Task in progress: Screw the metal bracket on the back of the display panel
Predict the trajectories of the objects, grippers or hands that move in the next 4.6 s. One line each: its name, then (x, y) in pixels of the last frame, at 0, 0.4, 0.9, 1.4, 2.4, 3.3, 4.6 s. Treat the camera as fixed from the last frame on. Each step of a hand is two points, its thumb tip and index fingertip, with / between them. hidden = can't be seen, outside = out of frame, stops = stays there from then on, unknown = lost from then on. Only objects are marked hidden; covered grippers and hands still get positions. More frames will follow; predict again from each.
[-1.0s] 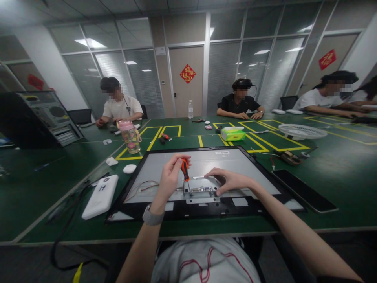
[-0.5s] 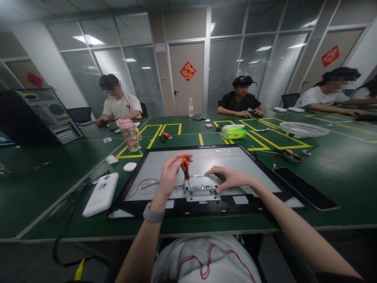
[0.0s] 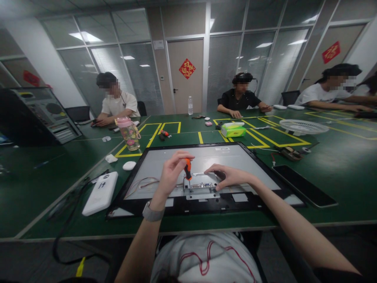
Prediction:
right hand: (217, 191)/(205, 174) (217, 191)/(205, 174) (216, 190)/(204, 174) (217, 191)/(204, 174) (218, 193)/(205, 174) (219, 193)/(205, 174) (216, 190)/(213, 194)

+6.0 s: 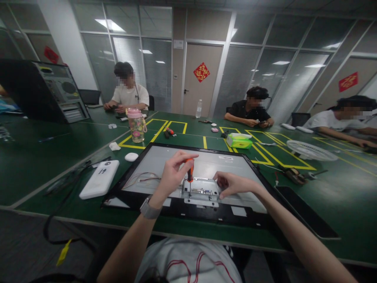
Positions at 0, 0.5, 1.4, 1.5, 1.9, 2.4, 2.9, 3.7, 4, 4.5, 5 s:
left hand: (193, 162)/(198, 156) (195, 164)/(197, 159) (188, 160)/(192, 157) (187, 160)/(192, 156) (188, 163)/(193, 154) (189, 161)/(191, 153) (192, 166)/(192, 159) (188, 161)/(193, 157) (184, 158)/(191, 153) (190, 162)/(192, 158) (192, 165)/(193, 159)

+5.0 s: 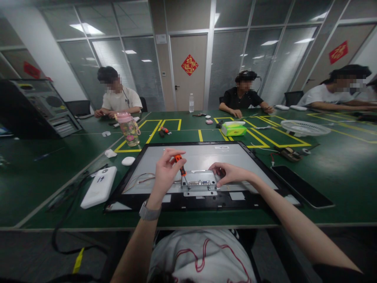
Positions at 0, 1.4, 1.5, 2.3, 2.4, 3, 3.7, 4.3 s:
orange and black screwdriver: (183, 171) (198, 169) (200, 169) (210, 170) (213, 169) (205, 164) stops
left hand: (184, 159)/(184, 153) (196, 160)/(190, 151) (199, 160)/(193, 151) (214, 163)/(217, 158) (220, 164)/(221, 160) (206, 148)/(211, 144) (210, 154)/(214, 149) (204, 150)/(212, 147)

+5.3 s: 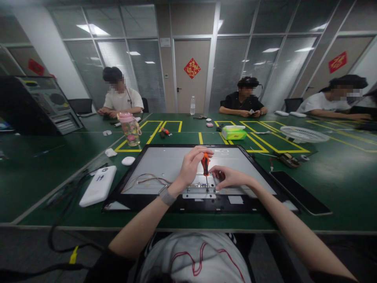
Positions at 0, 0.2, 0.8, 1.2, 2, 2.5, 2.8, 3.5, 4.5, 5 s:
left hand: (204, 152)/(213, 155) (209, 155)/(213, 156) (210, 155)/(215, 155) (207, 155)/(215, 155) (212, 157)/(216, 153) (209, 155)/(215, 152) stops

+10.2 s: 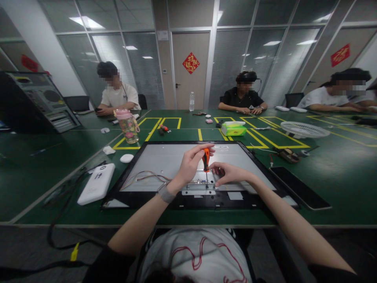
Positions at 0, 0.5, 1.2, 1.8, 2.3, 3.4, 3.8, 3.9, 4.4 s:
left hand: (205, 151)/(215, 147) (205, 152)/(215, 149) (209, 151)/(215, 150) (212, 156)/(215, 150) (211, 154)/(216, 151) (204, 149)/(214, 146) stops

